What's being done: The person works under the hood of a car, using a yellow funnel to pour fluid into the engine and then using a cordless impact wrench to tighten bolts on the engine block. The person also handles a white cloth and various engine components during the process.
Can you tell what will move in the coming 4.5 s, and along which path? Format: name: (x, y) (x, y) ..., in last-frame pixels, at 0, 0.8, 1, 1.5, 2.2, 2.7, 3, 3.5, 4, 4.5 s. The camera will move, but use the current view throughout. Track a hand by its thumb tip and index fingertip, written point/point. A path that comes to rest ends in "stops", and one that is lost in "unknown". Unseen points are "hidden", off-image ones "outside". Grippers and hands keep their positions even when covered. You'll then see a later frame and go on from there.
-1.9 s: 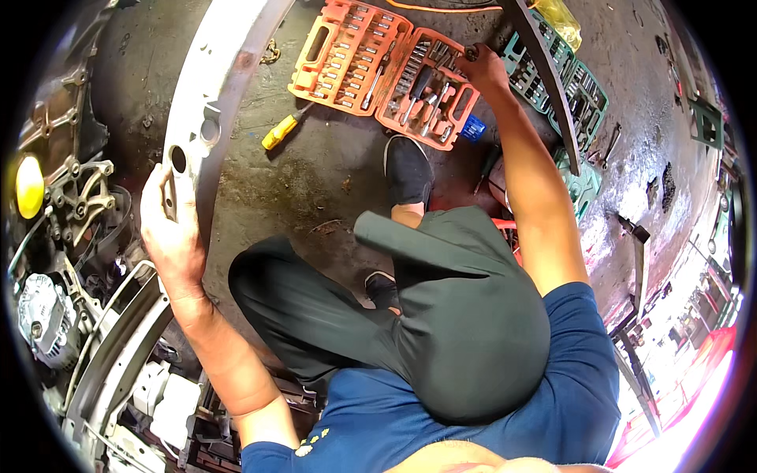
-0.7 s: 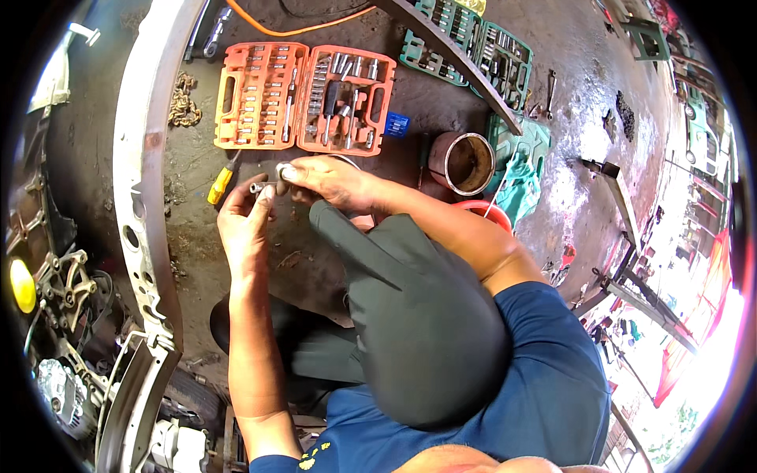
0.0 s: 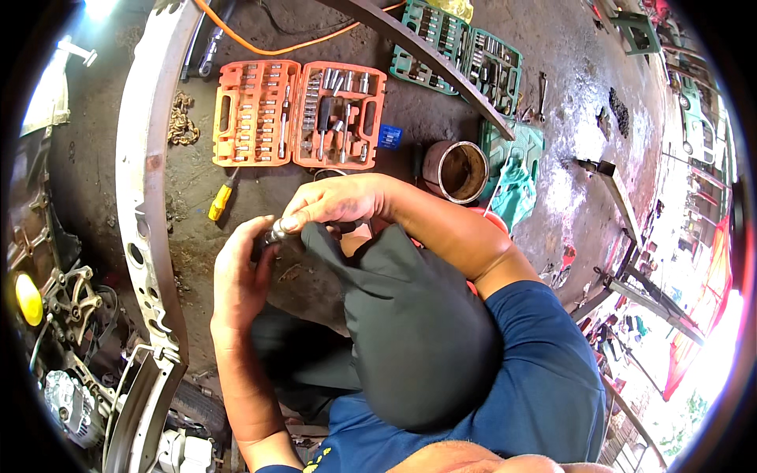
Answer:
chrome ratchet wrench: (287, 226) (70, 307) (74, 320) (70, 280) (93, 135) (347, 133) (334, 128) stops
small chrome socket: (273, 233) (53, 319) hidden hidden hidden (357, 110) hidden hidden hidden hidden
long dark metal wrench: (543, 95) (543, 95) (543, 95) (543, 95) (543, 95) (543, 95) (543, 95) (532, 97) (529, 100) (456, 101)
left hand: (272, 246)/(269, 219) (121, 268)/(122, 273) (133, 260)/(155, 272) (155, 246)/(156, 253) (133, 242)/(148, 256) (113, 255)/(126, 255) (126, 247)/(131, 245) (113, 267)/(115, 261) (129, 276)/(133, 286) (131, 254)/(149, 263)
right hand: (284, 229)/(289, 242) (71, 309)/(74, 292) (79, 316)/(80, 303) (81, 335)/(77, 337) (83, 157)/(91, 131) (333, 149)/(346, 133) (373, 207)/(381, 182) (522, 121)/(526, 116) (493, 95)/(499, 95) (441, 28)/(433, 16)

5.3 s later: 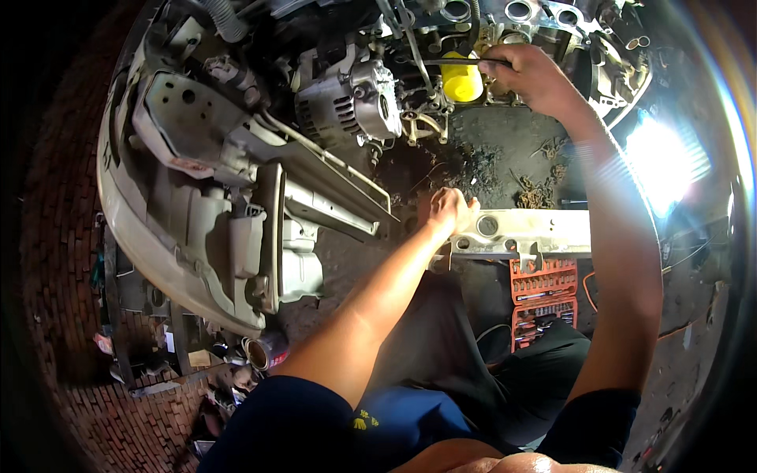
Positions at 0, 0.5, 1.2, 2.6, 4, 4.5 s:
long dark metal wrench: (447, 61) (434, 58) (436, 60) (440, 73) (430, 46) (436, 49)
right hand: (483, 62)/(485, 59) (460, 68)/(462, 57) (452, 67)/(477, 66) (460, 79)/(497, 89) (453, 47)/(485, 50) (462, 48)/(492, 54)

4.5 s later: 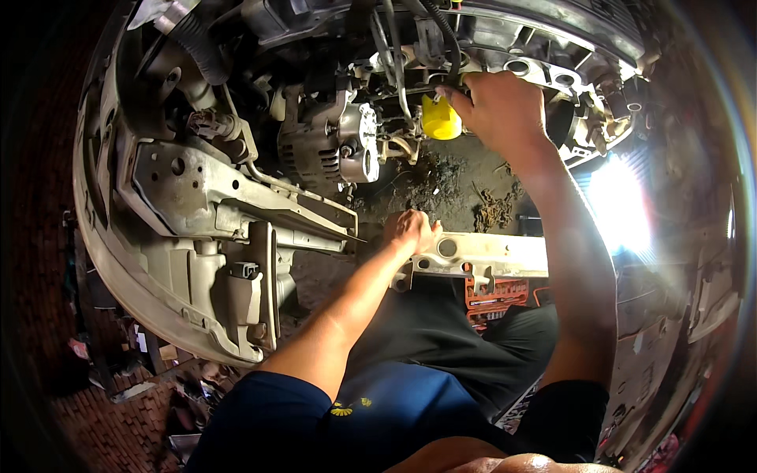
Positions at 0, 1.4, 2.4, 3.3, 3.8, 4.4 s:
right hand: (446, 91)/(475, 98) (450, 110)/(470, 120) (433, 78)/(464, 83) (444, 84)/(475, 89) (448, 92)/(475, 95) (440, 89)/(469, 90)

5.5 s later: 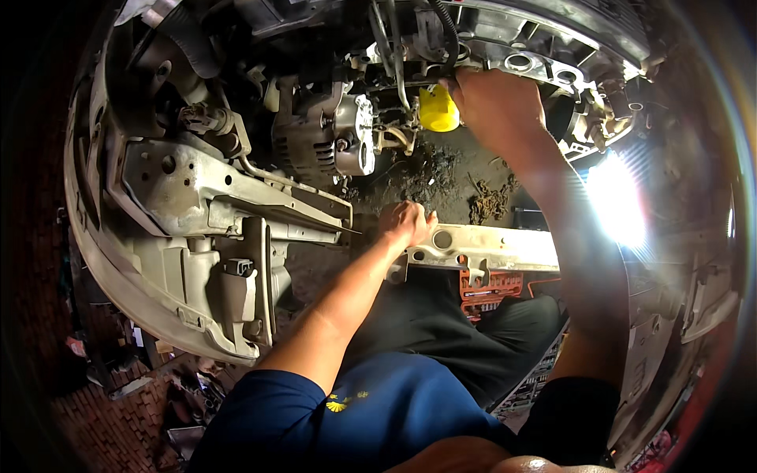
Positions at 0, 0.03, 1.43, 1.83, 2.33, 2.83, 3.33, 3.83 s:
long dark metal wrench: (416, 83) (424, 86) (432, 86) (427, 79) (423, 81) (425, 73) (434, 75) (422, 78)
left hand: (439, 216)/(421, 222) (439, 217)/(422, 223) (442, 215)/(423, 222) (435, 210)/(418, 217) (425, 112)/(378, 82) (441, 115)/(373, 83) (451, 128)/(404, 112) (446, 69)/(458, 75)
right hand: (450, 87)/(477, 96) (452, 87)/(479, 96) (460, 84)/(474, 86) (459, 68)/(453, 84) (460, 68)/(444, 83) (462, 65)/(451, 83) (472, 69)/(455, 84) (473, 71)/(453, 83)

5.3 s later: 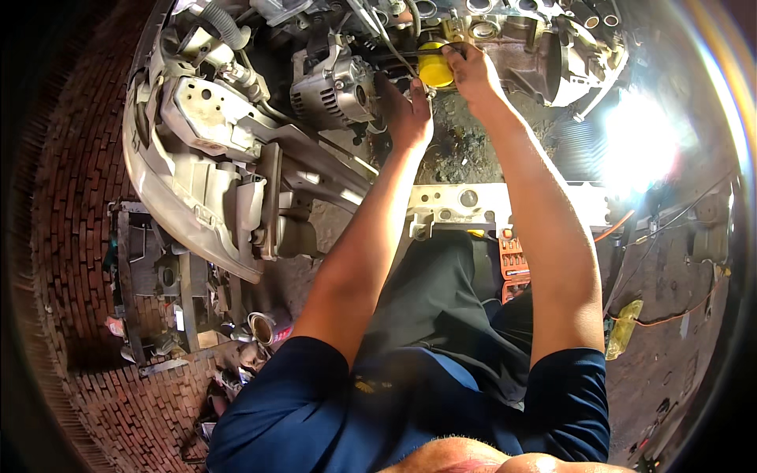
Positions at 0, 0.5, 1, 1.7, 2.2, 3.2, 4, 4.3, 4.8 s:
long dark metal wrench: (416, 53) (410, 53) (404, 35) (412, 30) (406, 32) (408, 28) (409, 27) (425, 25) hidden
left hand: (418, 80)/(377, 67) (418, 74)/(367, 59) (427, 70)/(369, 57) (433, 66)/(369, 54) (430, 73)/(371, 58) (432, 84)/(373, 61) (407, 37)/(427, 42) (408, 16)/(435, 20) (419, 21)/(448, 31)
right hand: (442, 48)/(444, 50) (430, 46)/(432, 45) (421, 30)/(431, 37) (432, 13)/(436, 36) (429, 12)/(427, 36) (424, 13)/(420, 42) (427, 17)/(442, 37) (430, 11)/(424, 15) (436, 7)/(426, 32)

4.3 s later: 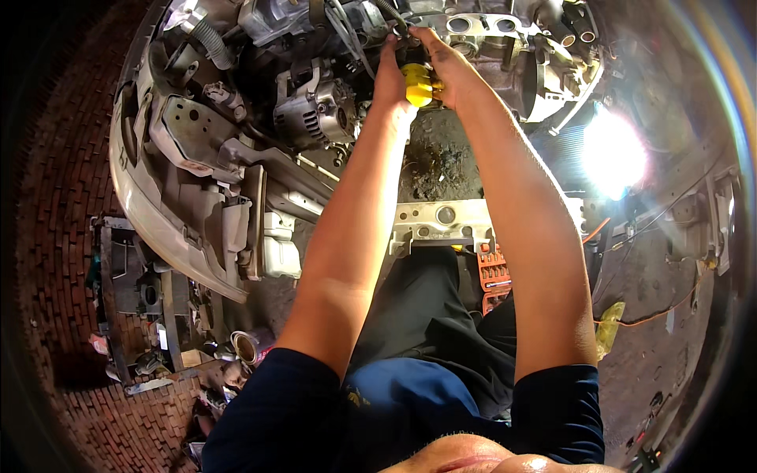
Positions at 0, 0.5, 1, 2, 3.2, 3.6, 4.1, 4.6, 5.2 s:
left hand: (389, 36)/(414, 40) (399, 41)/(427, 51) (392, 41)/(425, 47) (414, 74)/(410, 90) (174, 91)/(185, 84) (179, 91)/(191, 84) (176, 95)/(189, 91) (176, 99)/(193, 93) (175, 107)/(181, 108)
right hand: (410, 31)/(404, 34) (417, 27)/(406, 52) (414, 30)/(409, 48) (415, 54)/(415, 75) (436, 67)/(421, 81) (450, 83)/(444, 103) (482, 117)/(473, 117) (454, 59)/(443, 62) (447, 35)/(439, 45)

